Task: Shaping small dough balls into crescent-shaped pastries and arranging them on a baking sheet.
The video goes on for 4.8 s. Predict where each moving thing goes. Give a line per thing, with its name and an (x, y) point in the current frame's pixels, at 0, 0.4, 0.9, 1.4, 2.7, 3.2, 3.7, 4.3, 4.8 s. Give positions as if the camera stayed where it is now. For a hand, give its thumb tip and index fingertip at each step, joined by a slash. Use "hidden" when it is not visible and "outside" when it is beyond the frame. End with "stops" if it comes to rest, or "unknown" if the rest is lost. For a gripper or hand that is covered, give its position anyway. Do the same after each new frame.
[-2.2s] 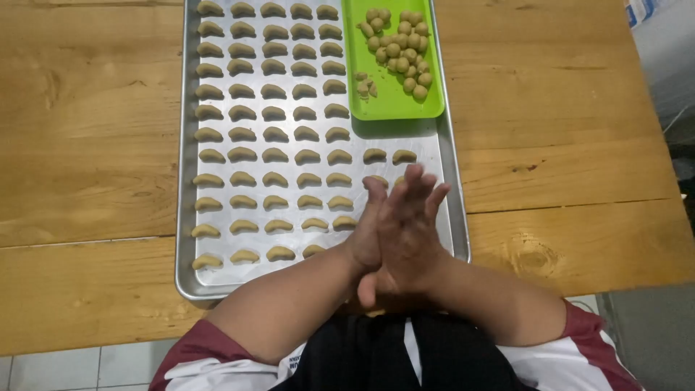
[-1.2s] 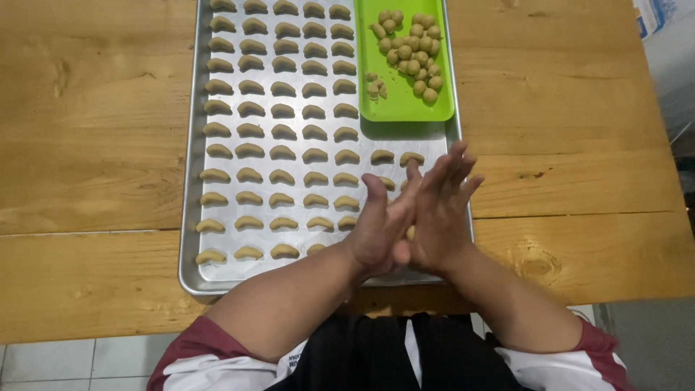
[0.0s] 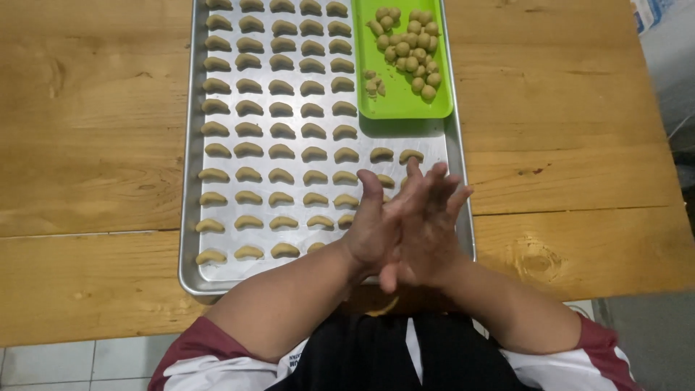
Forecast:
small dough piece: hidden hidden (413, 230) hidden (402, 219) (424, 224) (444, 229) (447, 240) (448, 241)
left hand: (368, 182)/(449, 139) (373, 171)/(448, 146) (367, 174)/(440, 156) (373, 184)/(433, 154) (340, 168)/(418, 151) (435, 202)/(430, 158) (423, 186)/(409, 151) (417, 178)/(409, 157) (426, 186)/(414, 162)
right hand: (374, 294)/(419, 180) (371, 303)/(412, 185) (385, 259)/(449, 156) (389, 267)/(440, 155) (404, 240)/(419, 200) (417, 234)/(413, 237) (440, 230)/(442, 219) (446, 251)/(450, 233) (450, 250)/(454, 237)

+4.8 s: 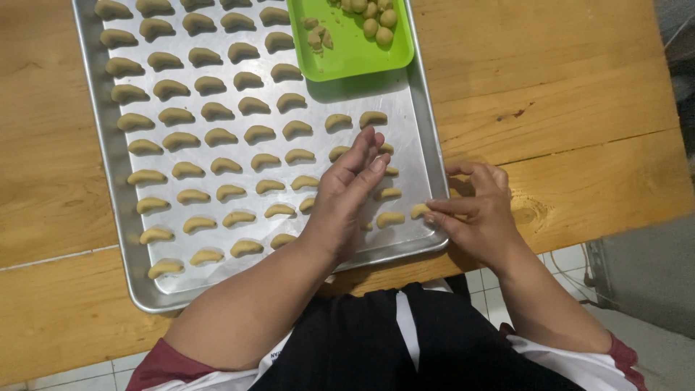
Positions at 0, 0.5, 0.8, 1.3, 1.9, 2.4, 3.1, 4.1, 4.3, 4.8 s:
small dough piece: (383, 36) (383, 36) (380, 32) (359, 108) hidden hidden hidden hidden hidden hidden
left hand: (380, 161)/(370, 128) (359, 142)/(356, 125) (353, 136)/(358, 121) (319, 124)/(334, 117) (265, 129)/(362, 107) (293, 142)/(396, 90) (309, 165)/(417, 102) (311, 156)/(385, 129) (300, 209)/(401, 106) (308, 164)/(371, 123)
right hand: (426, 218)/(429, 203) (411, 111)/(415, 92) (372, 50)/(393, 27) (358, 121)/(360, 98) (334, 277)/(325, 151) (344, 152)/(400, 87) (357, 147)/(408, 104) (341, 281)/(365, 156) (326, 193)/(397, 110) (327, 303)/(352, 160)

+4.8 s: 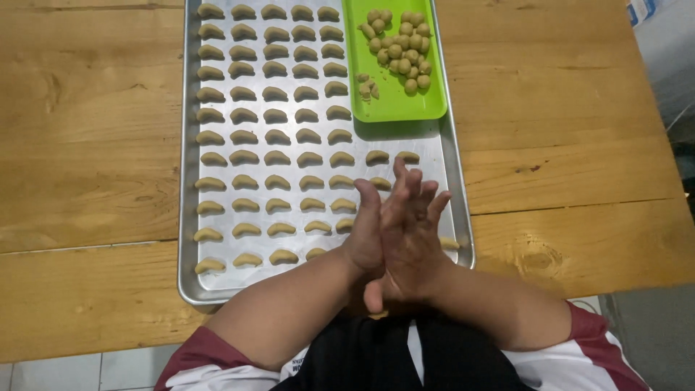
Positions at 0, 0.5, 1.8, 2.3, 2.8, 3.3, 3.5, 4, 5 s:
small dough piece: hidden hidden hidden hidden (392, 221) (405, 229) hidden hidden (445, 220)
left hand: (358, 188)/(414, 161) (357, 189)/(427, 158) (358, 179)/(432, 149) (358, 181)/(429, 154) (329, 171)/(399, 152) (414, 190)/(412, 153) (422, 191)/(422, 159) (414, 186)/(421, 163) (390, 172)/(408, 165)
right hand: (361, 314)/(400, 188) (389, 270)/(415, 158) (379, 289)/(417, 167) (388, 248)/(431, 139) (393, 242)/(402, 206) (412, 234)/(401, 227) (412, 228)/(405, 233) (407, 223)/(397, 222) (447, 227)/(452, 213)

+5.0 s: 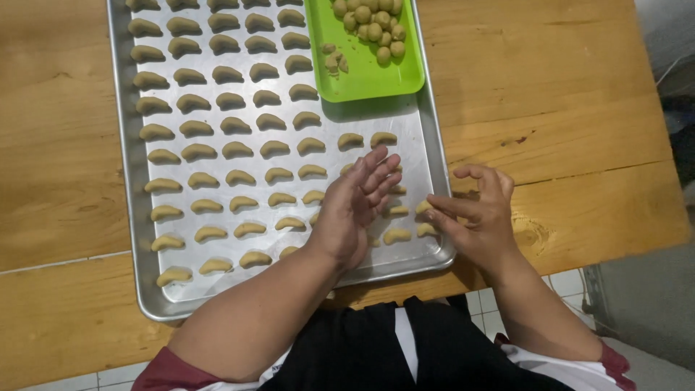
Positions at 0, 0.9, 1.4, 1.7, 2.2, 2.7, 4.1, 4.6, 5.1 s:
small dough piece: (383, 54) (383, 54) (379, 54) (368, 99) (344, 203) hidden hidden hidden hidden
left hand: (359, 161)/(381, 149) (363, 161)/(379, 150) (349, 152)/(364, 141) (348, 153)/(366, 144) (306, 140)/(377, 137) (296, 162)/(381, 121) (354, 216)/(413, 140) (339, 215)/(365, 175) (303, 166)/(391, 141)
right hand: (428, 212)/(433, 197) (433, 200)/(439, 176) (406, 61)/(381, 51) (381, 61)/(380, 53) (351, 231)/(329, 172) (338, 239)/(383, 108) (351, 233)/(415, 111) (339, 316)/(358, 184) (343, 313)/(365, 183)

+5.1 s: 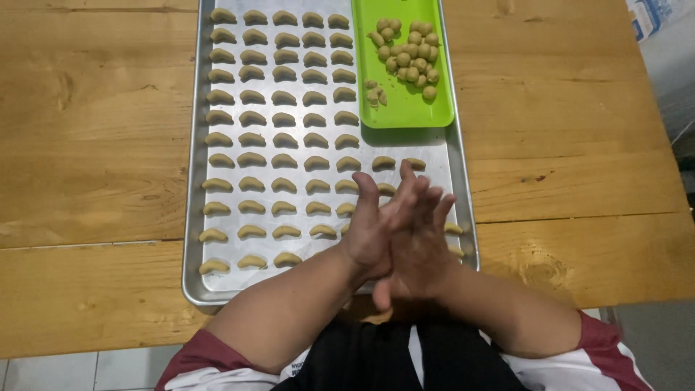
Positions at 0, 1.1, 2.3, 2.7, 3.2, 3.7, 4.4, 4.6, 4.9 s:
left hand: (352, 174)/(428, 162) (357, 222)/(421, 174) (374, 183)/(439, 169) (359, 203)/(447, 146) (353, 184)/(430, 166) (364, 180)/(427, 161) (341, 170)/(430, 176) (342, 171)/(411, 171) (348, 172)/(401, 164)
right hand: (371, 314)/(405, 194) (378, 287)/(435, 169) (377, 280)/(435, 158) (373, 255)/(438, 151) (358, 303)/(408, 183) (356, 323)/(392, 200) (403, 237)/(408, 162) (399, 248)/(398, 217) (395, 232)/(387, 224)

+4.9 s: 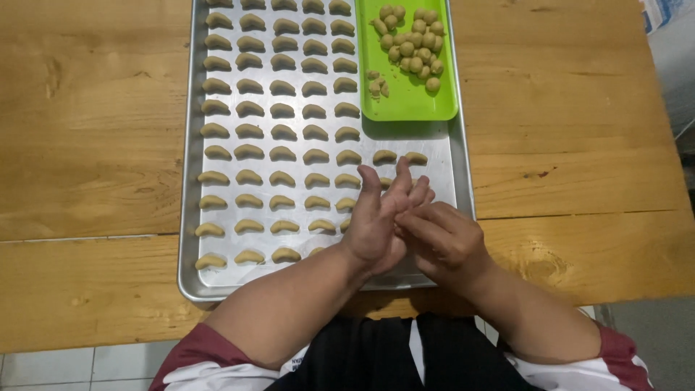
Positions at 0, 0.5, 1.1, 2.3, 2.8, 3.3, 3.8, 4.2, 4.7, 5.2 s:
left hand: (351, 169)/(405, 160) (373, 163)/(422, 160) (374, 168)/(423, 167) (379, 188)/(431, 172) (372, 178)/(442, 164) (360, 176)/(423, 162) (359, 185)/(438, 162) (364, 192)/(437, 168) (359, 184)/(417, 153) (361, 180)/(440, 147)
right hand: (398, 230)/(390, 222) (403, 222)/(398, 213) (397, 235)/(385, 229) (365, 321)/(411, 187) (357, 338)/(388, 212) (372, 340)/(385, 227) (381, 298)/(414, 178) (387, 286)/(426, 169) (398, 181)/(466, 128) (392, 271)/(440, 149)

